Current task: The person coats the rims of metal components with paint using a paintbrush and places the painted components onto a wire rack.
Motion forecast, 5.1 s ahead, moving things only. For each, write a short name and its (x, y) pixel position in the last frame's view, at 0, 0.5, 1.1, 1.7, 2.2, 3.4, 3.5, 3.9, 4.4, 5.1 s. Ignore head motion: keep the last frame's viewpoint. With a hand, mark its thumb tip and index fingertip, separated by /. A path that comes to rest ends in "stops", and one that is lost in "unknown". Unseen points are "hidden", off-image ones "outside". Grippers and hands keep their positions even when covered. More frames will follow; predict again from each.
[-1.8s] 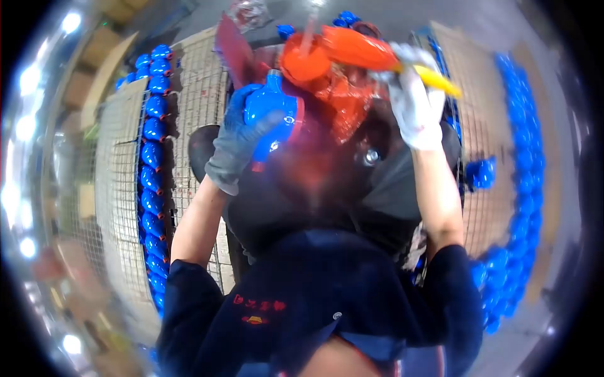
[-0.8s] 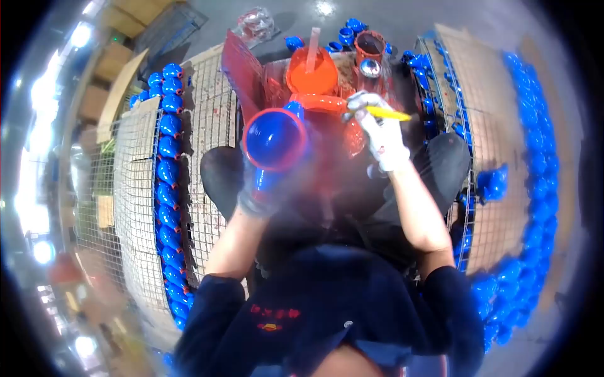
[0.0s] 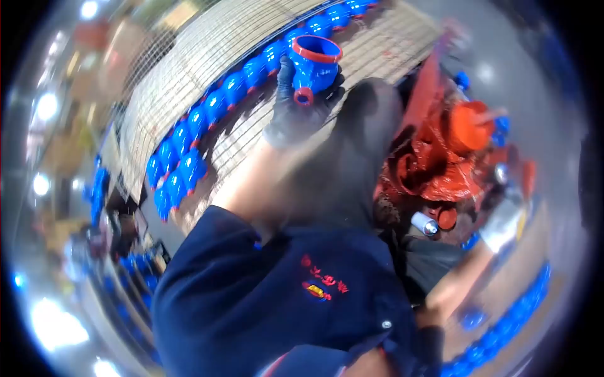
yellow-handled paintbrush: (527, 198) (531, 181) (547, 248) (533, 293) (561, 271) (499, 215) (504, 219) (497, 224) (502, 198) (474, 165)
blue metal valve housing: (313, 68) (208, 147) hidden hidden hidden hidden hidden (219, 152) stops
blue metal valve housing: hidden hidden (545, 303) (528, 302) (531, 244) (454, 230) (454, 228) (474, 213) (503, 163) (503, 108)
left hand: (280, 61)/(327, 62) (223, 155)/(206, 137) (343, 84)/(328, 54) (420, 69)/(409, 42) (508, 159)/(507, 160) (417, 222)/(456, 204) (416, 226)/(455, 201) (446, 173)/(441, 176) (449, 125)/(477, 153) (442, 69)/(456, 79)
right hand: (515, 199)/(515, 191) (528, 186)/(523, 178) (534, 253)/(541, 241) (526, 290)/(525, 291) (542, 264)/(549, 272) (502, 203)/(495, 215) (505, 214)/(496, 219) (488, 224)/(494, 219) (494, 199)/(501, 194) (476, 166)/(473, 158)

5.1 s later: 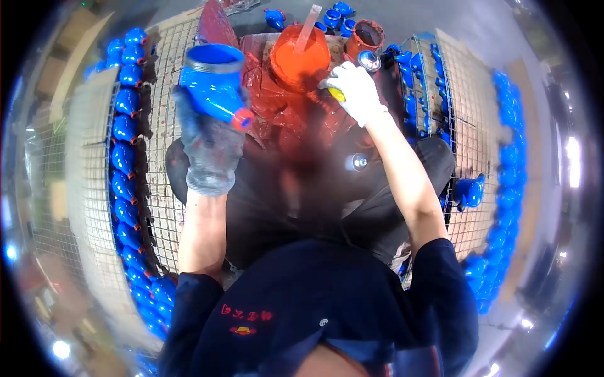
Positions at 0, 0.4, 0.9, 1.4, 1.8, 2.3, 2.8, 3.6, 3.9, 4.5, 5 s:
yellow-handled paintbrush: (330, 90) (417, 107) (388, 123) (366, 183) (373, 155) (373, 103) (378, 111) (417, 67) (402, 84) (379, 62) (429, 116)
blue metal valve housing: (214, 85) (309, 154) (345, 205) (304, 195) (238, 157) (341, 207) (326, 202) (101, 251) (114, 251) (193, 84) (258, 100)
spray can with silver top: (368, 62) (368, 62) (368, 62) (368, 62) (368, 62) (368, 62) (368, 62) (368, 62) (368, 62) (367, 59) (393, 114)
left hand: (175, 96)/(209, 69) (298, 153)/(276, 119) (322, 186)/(314, 161) (250, 141)/(280, 109) (217, 117)/(264, 121) (315, 192)/(308, 141) (282, 166)/(287, 140) (100, 231)/(124, 179) (115, 243)/(120, 223) (204, 102)/(231, 85) (241, 107)/(277, 92)
right hand: (334, 89)/(324, 85) (374, 108)/(386, 86) (384, 112)/(382, 106) (352, 200)/(367, 193) (371, 175)/(374, 167) (371, 78)/(371, 84) (369, 113)/(360, 99) (418, 74)/(411, 63) (398, 95)/(396, 86) (350, 64)/(377, 54) (361, 142)/(414, 102)

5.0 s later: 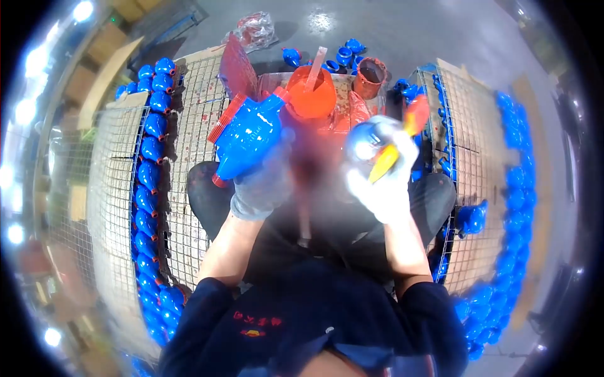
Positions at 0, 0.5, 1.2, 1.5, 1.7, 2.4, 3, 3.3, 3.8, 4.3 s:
yellow-handled paintbrush: (398, 143) (381, 158) (398, 150) (404, 88) (389, 91) (412, 89) (502, 270) (494, 290) (505, 284) (548, 252)
blue metal valve housing: (248, 137) (247, 154) (222, 167) (157, 201) (154, 242) (157, 273) hidden hidden hidden hidden
spray can with silver top: (366, 144) (336, 181) (357, 151) (383, 91) (374, 96) stops
left hand: (248, 140)/(276, 129) (248, 156)/(277, 142) (229, 158)/(261, 152) (145, 201)/(170, 169) (146, 248)/(153, 236) (170, 268)/(155, 277) (254, 138)/(215, 114) (261, 131)/(217, 104) (257, 145)/(225, 118) (393, 275)/(434, 197)
right hand: (343, 170)/(379, 132) (317, 199)/(340, 150) (335, 168)/(377, 132) (366, 97)/(389, 77) (362, 101)/(371, 90) (382, 99)/(384, 84) (487, 274)/(491, 271) (479, 292)/(489, 286) (503, 279)/(512, 274) (483, 287)/(513, 286)

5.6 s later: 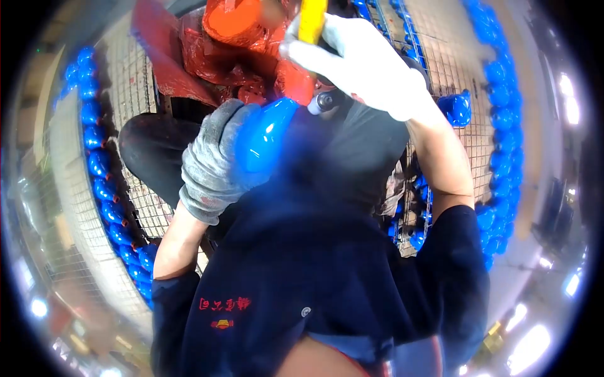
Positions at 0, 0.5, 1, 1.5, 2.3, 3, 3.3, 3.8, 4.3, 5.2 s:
yellow-handled paintbrush: (307, 42) (308, 56) (299, 9) (258, 25) outside (251, 73) (245, 72) outside (253, 17) outside
blue metal valve housing: (262, 139) (219, 131) (128, 95) (101, 54) (224, 95) (178, 87) (145, 93) (166, 100) (239, 121) (60, 170)
left hand: (268, 159)/(252, 105) (164, 131)/(229, 105) (121, 99)/(162, 61) (83, 89)/(111, 38) (243, 114)/(208, 86) (210, 101)/(163, 68) (112, 84)/(171, 54) (173, 85)/(171, 65) (259, 141)/(230, 82) (61, 179)/(79, 115)
right hand: (290, 52)/(295, 45) (306, 73)/(303, 62) (297, 22)/(292, 7) (260, 24)/(250, 25) outside (232, 99)/(233, 73) (260, 106)/(242, 81) outside (227, 19)/(250, 14) outside

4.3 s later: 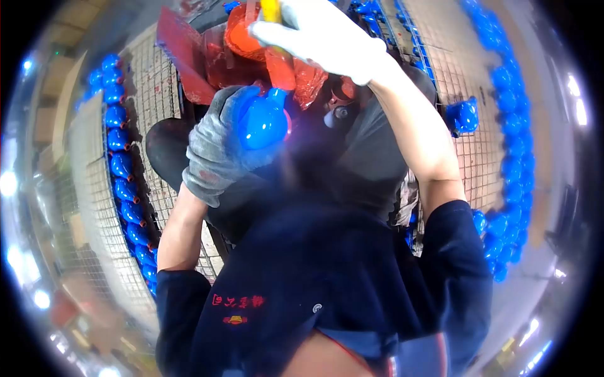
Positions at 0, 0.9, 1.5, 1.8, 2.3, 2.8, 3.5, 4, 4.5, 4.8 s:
yellow-handled paintbrush: (274, 33) (308, 1) (313, 12) outside (498, 64) (506, 32) (305, 48) (281, 42) (299, 58) (302, 64)
blue metal valve housing: (262, 121) (94, 151) (145, 235) (155, 236) stops
blue metal valve housing: hidden hidden hidden (515, 46) (510, 91) (474, 23) (174, 89) (251, 127) (249, 125) (228, 137)
left hand: (279, 143)/(255, 89) (90, 164)/(114, 108) (161, 228)/(140, 234) (152, 205)/(128, 208) (121, 146)/(89, 148) (260, 39)/(257, 26) (180, 106)/(212, 80) (273, 156)/(246, 110) (277, 159)/(245, 112) (208, 141)/(245, 129)
right hand: (253, 34)/(271, 30) (295, 9)/outside (315, 25)/(311, 19) (376, 29)/(360, 3) (491, 70)/(490, 64) (485, 26)/(492, 29) (309, 51)/(302, 36) (261, 29)/(286, 46) (281, 69)/(286, 63) (299, 80)/(298, 65)

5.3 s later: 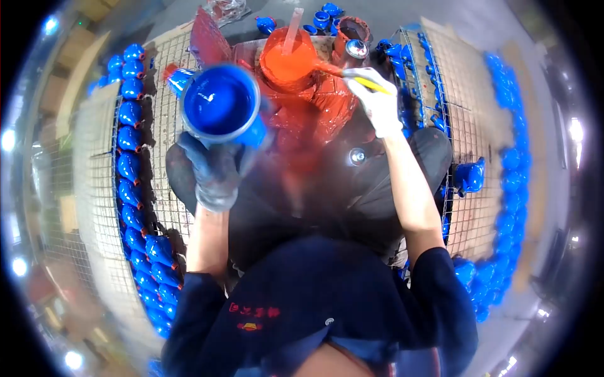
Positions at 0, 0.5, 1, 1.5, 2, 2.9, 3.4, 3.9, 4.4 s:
yellow-handled paintbrush: (347, 75) (317, 80) (375, 75) (362, 105) (347, 176) (355, 90) (360, 112) (325, 101) (426, 66)
blue metal valve housing: (222, 107) (178, 72) (289, 140) (334, 187) (291, 186) (340, 202) (325, 199) (252, 143) (127, 220)
left hand: (185, 124)/(233, 92) (152, 97)/(187, 60) (292, 150)/(260, 119) (314, 180)/(300, 152) (243, 153)/(267, 112) (315, 191)/(304, 143) (303, 176)/(293, 141) (246, 126)/(275, 107) (138, 201)/(138, 187)
right hand: (346, 85)/(347, 73) (320, 78)/(309, 76) (349, 75)/(358, 57) (353, 94)/(355, 95) (337, 195)/(345, 184) (344, 76)/(343, 80) (348, 120)/(343, 108) (324, 108)/(322, 99) (419, 68)/(416, 63)

